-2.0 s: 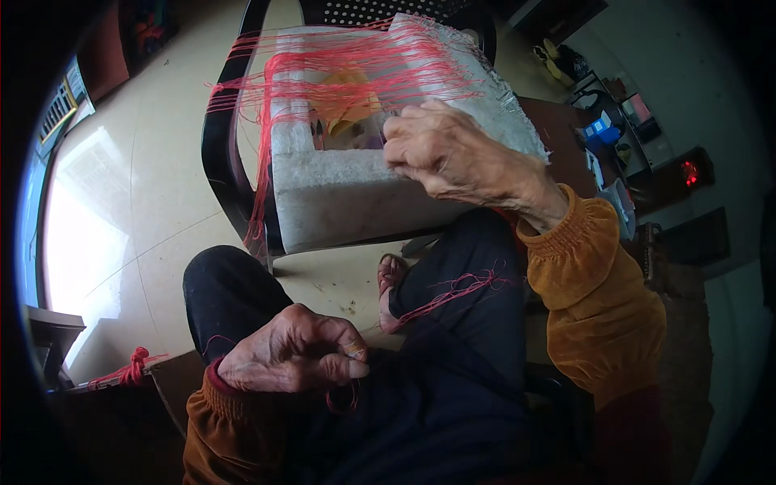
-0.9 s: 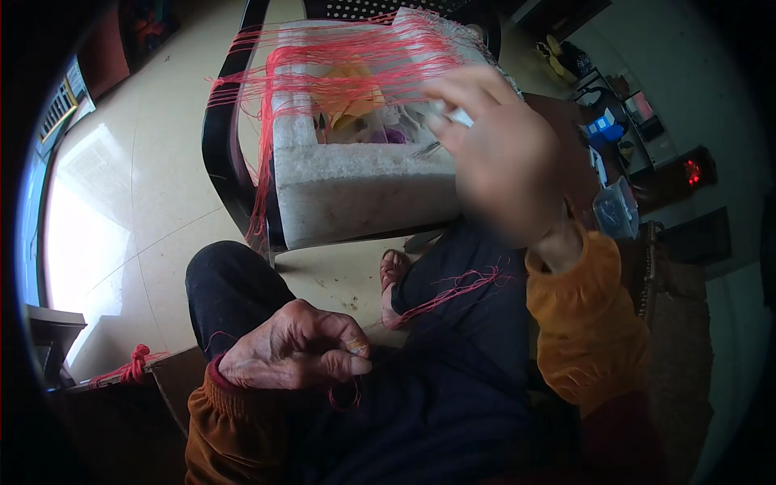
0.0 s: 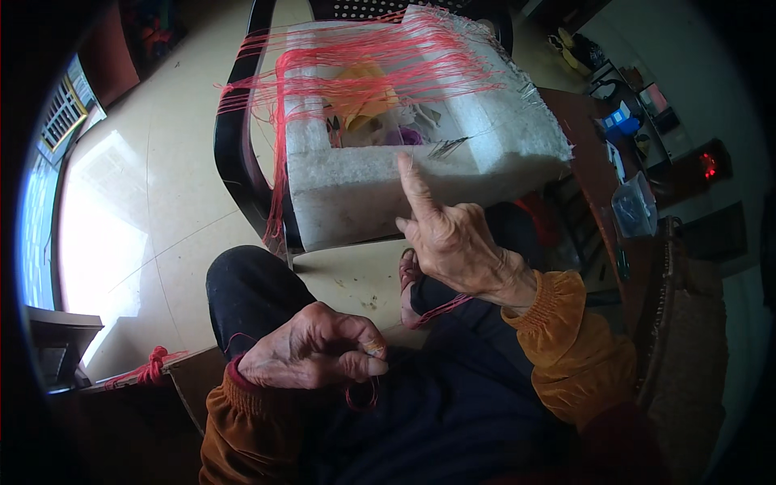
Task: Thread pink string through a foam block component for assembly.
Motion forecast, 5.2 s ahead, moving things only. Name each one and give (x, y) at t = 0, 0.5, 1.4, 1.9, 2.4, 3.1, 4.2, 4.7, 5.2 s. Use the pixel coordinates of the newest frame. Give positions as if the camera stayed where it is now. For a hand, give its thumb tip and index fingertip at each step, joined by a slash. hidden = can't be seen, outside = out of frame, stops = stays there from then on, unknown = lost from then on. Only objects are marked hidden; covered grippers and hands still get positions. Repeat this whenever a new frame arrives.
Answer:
right hand: (411, 223)/(408, 152) (393, 225)/(390, 153) (407, 160)/(406, 164) (400, 159)/(401, 163) (406, 162)/(409, 164) (467, 160)/(460, 162) (551, 97)/(548, 104) (537, 100)/(540, 111) (448, 207)/(439, 171)

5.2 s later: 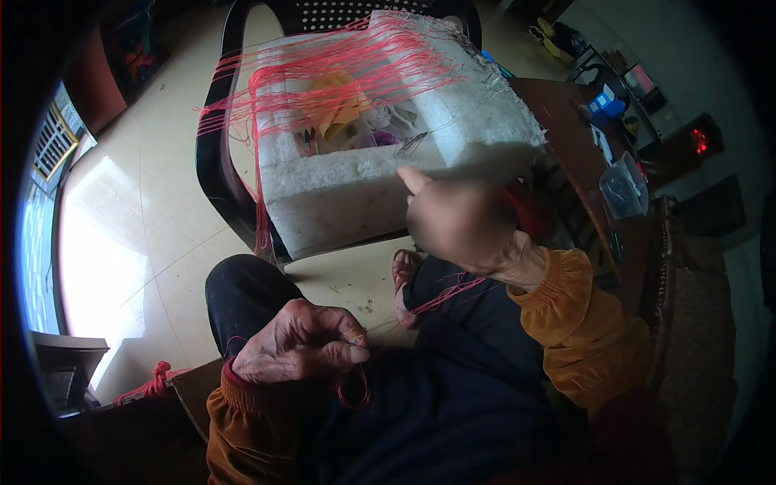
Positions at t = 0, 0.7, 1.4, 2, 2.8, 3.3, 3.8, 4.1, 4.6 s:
thin metal needle: hidden hidden hidden hidden hidden hidden hidden (360, 168) (505, 97)
left hand: (361, 354)/(361, 357) (360, 357)/(360, 360) (357, 343)/(356, 345) (362, 341)/(362, 342) (352, 345)/(357, 345) (351, 339)/(354, 343) (354, 341)/(353, 348) (354, 343)/(353, 347) (351, 338)/(353, 339)
right hand: (419, 204)/(405, 170) (397, 211)/(381, 166) (377, 217)/(353, 161) (355, 209)/(343, 179) (351, 182)/(336, 161) (344, 176)/(345, 176) (354, 166)/(354, 165) (380, 163)/(381, 160) (521, 91)/(515, 98)

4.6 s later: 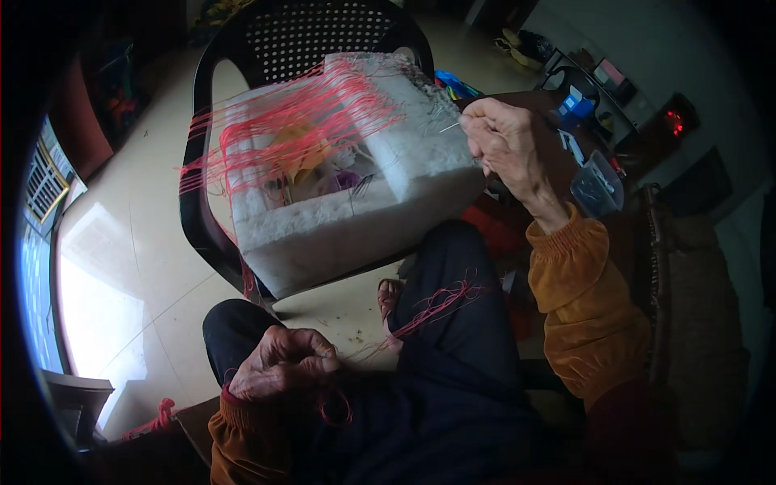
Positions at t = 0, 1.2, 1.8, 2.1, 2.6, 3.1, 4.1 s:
pink string: (341, 390) (335, 388) (333, 389) (330, 391) (331, 391) (341, 391) (326, 376)
left hand: (331, 364)/(333, 365) (326, 364)/(327, 366) (330, 363)/(332, 366) (330, 364)/(331, 367) (331, 364)/(333, 367) (336, 360)/(337, 361) (319, 320)/(321, 320)
right hand: (464, 119)/(460, 126) (450, 126)/(447, 122) (354, 244)/(325, 209) (346, 244)/(317, 208) (335, 255)/(300, 209) (307, 274)/(276, 226) (335, 242)/(323, 190)

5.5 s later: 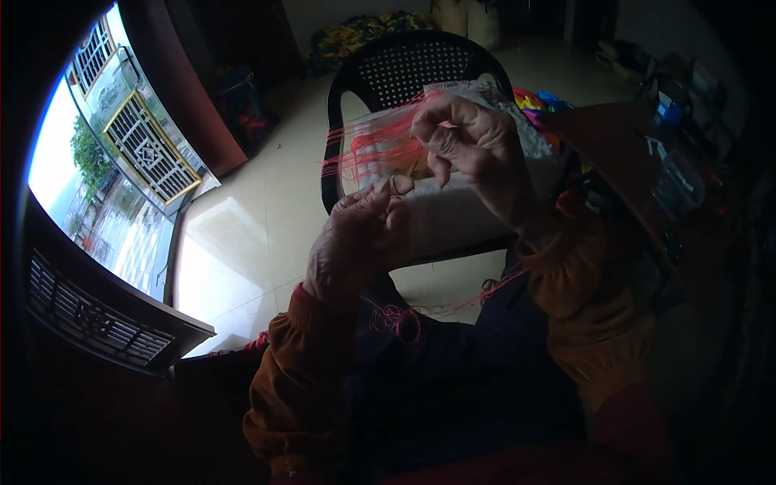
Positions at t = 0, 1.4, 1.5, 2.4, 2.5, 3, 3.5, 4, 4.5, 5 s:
pink string: (400, 182) (363, 124) (368, 125) (364, 77) (332, 79) (280, 98) (317, 110) (369, 154) (343, 197) (309, 196)
left hand: (381, 185)/(405, 186) (385, 167)/(394, 175) (405, 155)/(413, 163) (295, 125)/(303, 141) (282, 132)/(288, 147) (226, 152)/(230, 161) (231, 178)/(233, 183) (271, 183)/(284, 189) (237, 177)/(235, 189) (194, 253)/(189, 274)
right hand: (422, 127)/(417, 135) (332, 15)/(332, 24) (326, 3)/(326, 10) outside outside outside (651, 36)/(640, 27) (572, 95)/(563, 100) (505, 121)/(507, 129) (520, 107)/(532, 112)

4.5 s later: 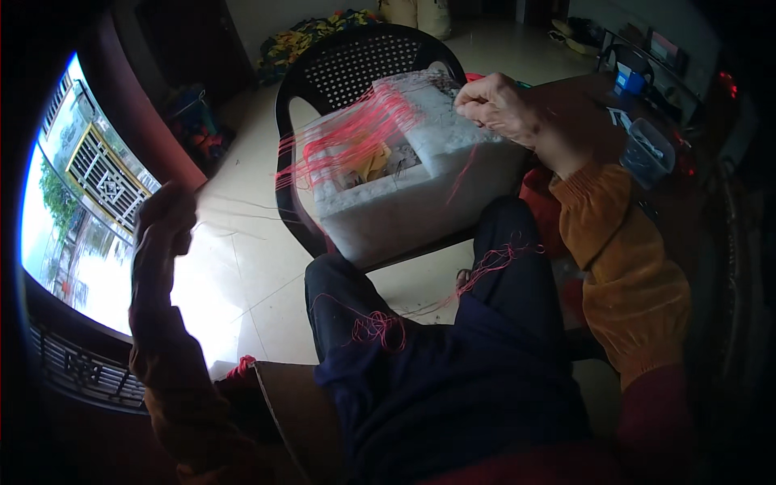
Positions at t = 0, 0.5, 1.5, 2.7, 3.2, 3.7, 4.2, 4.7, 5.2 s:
pink string: (291, 211) (258, 214) (264, 192) (302, 163) (313, 165) (308, 165) (303, 195) (312, 206) (280, 208)
left hand: (181, 207)/(182, 220) (158, 289)/(157, 312) (160, 273)/(164, 290) (307, 179)/(303, 187) (277, 185)/(279, 195) (284, 177)/(290, 192) (274, 220)/(286, 229) (285, 234)/(290, 251) (239, 212)/(250, 224)
right hand: (456, 105)/(459, 114) (471, 89)/(484, 94) (427, 103)/(424, 96) (324, 156)/(309, 165) (340, 152)/(331, 162) (337, 144)/(323, 144) (325, 171)/(325, 182) (330, 160)/(322, 168) (320, 198)/(317, 202)

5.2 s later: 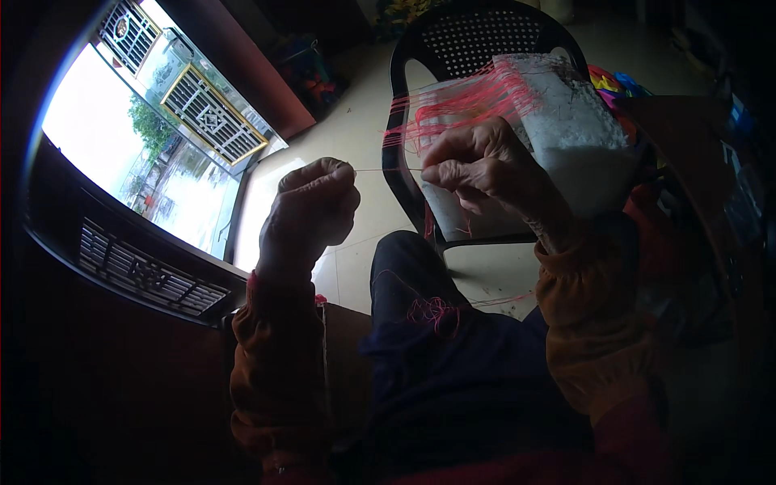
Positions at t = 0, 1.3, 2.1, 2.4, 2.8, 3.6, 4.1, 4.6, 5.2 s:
pink string: (383, 170) (414, 195) (385, 189) (413, 205) (417, 211) (398, 204) (411, 210) (402, 207) (411, 211)
thin metal needle: (418, 170) hidden (419, 191) (408, 196) (409, 195) (409, 193) (407, 196) (405, 199) hidden
left hand: (340, 166)/(349, 179) (378, 225)/(387, 237) (347, 203)/(363, 209) (386, 206)/(403, 203) (400, 208)/(420, 217) (381, 210)/(395, 211) (387, 211)/(399, 213) (384, 214)/(394, 212) (397, 212)/(404, 214)
right hand: (425, 169)/(421, 172) (445, 128)/(437, 138) (428, 187)/(425, 190) (416, 189)/(414, 195) (408, 196)/(410, 198) (415, 185)/(415, 191) (410, 200)/(411, 203) (412, 194)/(413, 200) (416, 197)/(416, 200)

